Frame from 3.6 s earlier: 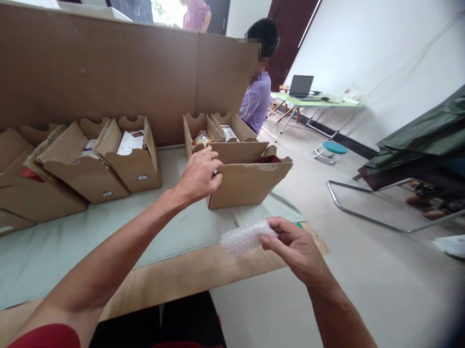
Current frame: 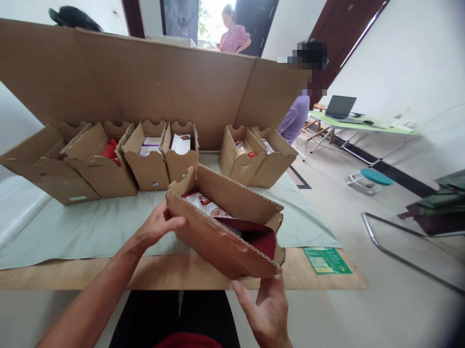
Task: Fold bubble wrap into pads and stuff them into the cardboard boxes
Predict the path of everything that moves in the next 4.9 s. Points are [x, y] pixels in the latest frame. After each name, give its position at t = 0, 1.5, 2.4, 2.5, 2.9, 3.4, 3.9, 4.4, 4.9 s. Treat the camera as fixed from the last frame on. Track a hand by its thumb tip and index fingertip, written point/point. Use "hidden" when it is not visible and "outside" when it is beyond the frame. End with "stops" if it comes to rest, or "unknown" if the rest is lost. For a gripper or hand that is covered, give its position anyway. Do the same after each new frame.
folded bubble wrap pad: [231, 230] [221, 192] [211, 166] [211, 166] [207, 157] [206, 150] [206, 150] [206, 150] hidden
cardboard box with dark red packets: [224, 224] [236, 180] [220, 169] [220, 169] [219, 164] [217, 155] stops
left hand: [186, 219]/[190, 198] [209, 205]/[205, 185] unknown
right hand: [234, 278]/[255, 250] [234, 226]/[243, 217] [222, 197]/[237, 179] [224, 203]/[237, 185] [222, 208]/[223, 193] [222, 225]/[221, 210] [220, 238]/[217, 219] [225, 244]/[218, 235] [190, 160]/[188, 144]

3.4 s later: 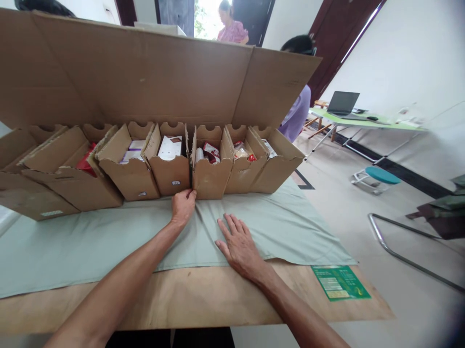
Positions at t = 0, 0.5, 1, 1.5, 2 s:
cardboard box with white carton: [171, 160] [171, 160] [171, 160] [166, 160] [158, 190]
left hand: [194, 191]/[197, 193] [200, 209]/[198, 199] [205, 278]/[210, 247] [186, 240]/[191, 236] [134, 207]/[139, 201]
right hand: [217, 240]/[216, 221] [215, 256]/[212, 233] [220, 266]/[212, 254] [179, 167]/[177, 149] [180, 194]/[179, 196]

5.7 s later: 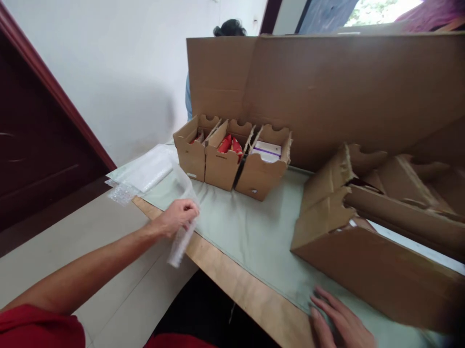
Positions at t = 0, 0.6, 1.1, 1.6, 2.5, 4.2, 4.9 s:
cardboard box with white carton: [385, 261] [385, 261] [385, 261] [416, 272] outside stops
clear bubble wrap sheet: [186, 215] [280, 274] [272, 271] [276, 271] [264, 260] [272, 274] [265, 274]
left hand: [200, 213]/[194, 215] [273, 258]/[279, 251] [253, 257]/[255, 244] [341, 284]/[341, 242] [249, 258]/[251, 244] [246, 270]/[254, 255] [269, 279]/[276, 257]
right hand: [314, 311]/[307, 299] [325, 320]/[316, 287] outside outside [312, 313]/[298, 302] [333, 325]/[339, 296] [284, 280]/[284, 256]

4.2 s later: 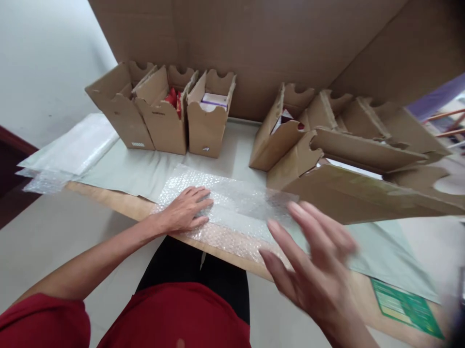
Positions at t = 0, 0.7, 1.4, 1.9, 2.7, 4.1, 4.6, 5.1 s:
clear bubble wrap sheet: [225, 213] [218, 214] [223, 215] [220, 216] [220, 218] [219, 219] [223, 226] [232, 220]
left hand: [205, 216]/[212, 202] [221, 217]/[228, 199] [188, 195]/[194, 169] [208, 209]/[210, 187] [204, 222]/[211, 200] [177, 234]/[190, 221] [165, 228]/[174, 225] [174, 204]/[170, 206]
right hand: [259, 231]/[262, 209] [235, 214]/[236, 197] [277, 231]/[282, 211] [250, 223]/[253, 206] [253, 229]/[254, 211] [267, 276]/[267, 257] [282, 283]/[279, 287] [303, 249]/[303, 251]

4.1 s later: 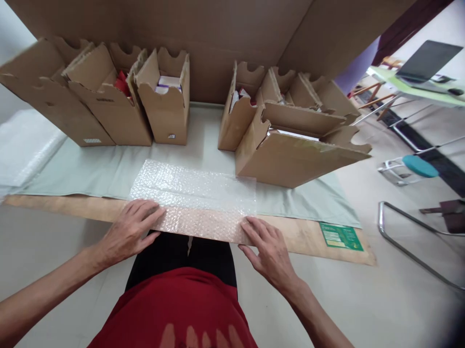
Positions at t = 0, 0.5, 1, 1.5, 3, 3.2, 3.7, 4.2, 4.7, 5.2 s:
clear bubble wrap sheet: [195, 201] [198, 206] [205, 198] [205, 197] [214, 204] [218, 206] [219, 205] [208, 199] [206, 190] [207, 171]
left hand: [156, 225]/[167, 209] [141, 221]/[151, 216] [145, 196]/[143, 199] [157, 183]/[151, 187] [155, 173]/[155, 175] [173, 154]/[176, 156] [210, 140]/[214, 142] [203, 152]/[210, 146] [187, 217]/[201, 207] [195, 186]/[198, 177]
right hand: [244, 240]/[242, 224] [255, 241]/[253, 245] [267, 209]/[269, 211] [258, 205]/[258, 208] [266, 213]/[267, 212] [258, 231]/[256, 223] [234, 240]/[232, 229] [218, 231]/[210, 222] [221, 216]/[217, 212] [218, 189]/[223, 169]

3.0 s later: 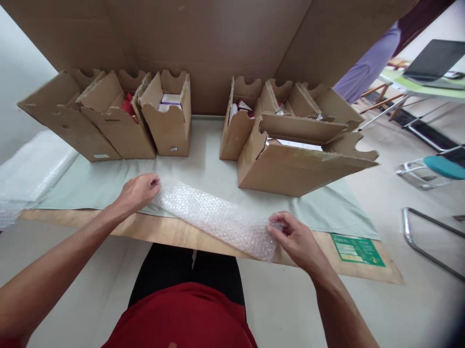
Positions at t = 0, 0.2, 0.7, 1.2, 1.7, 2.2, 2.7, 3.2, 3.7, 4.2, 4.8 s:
clear bubble wrap sheet: [214, 217] [219, 218] [220, 217] [209, 211] [206, 202] [207, 182] [206, 183] [206, 183] [205, 183] [209, 195] [212, 192]
left hand: [157, 186]/[157, 188] [174, 167]/[177, 169] [210, 152]/[214, 154] [203, 163]/[210, 157] [188, 230]/[201, 219] [195, 198]/[198, 188] [195, 204]/[196, 189] [190, 212]/[200, 204] [194, 210]/[200, 202] [193, 209]/[194, 211] [198, 206]/[198, 194]
right hand: [268, 226]/[270, 224] [261, 245]/[259, 236] [236, 255]/[234, 242] [219, 245]/[210, 235] [220, 230]/[217, 226] [217, 201]/[223, 180] [213, 217]/[205, 208] [215, 210]/[207, 207] [212, 207]/[206, 207] [220, 215]/[216, 212] [215, 219]/[213, 209]

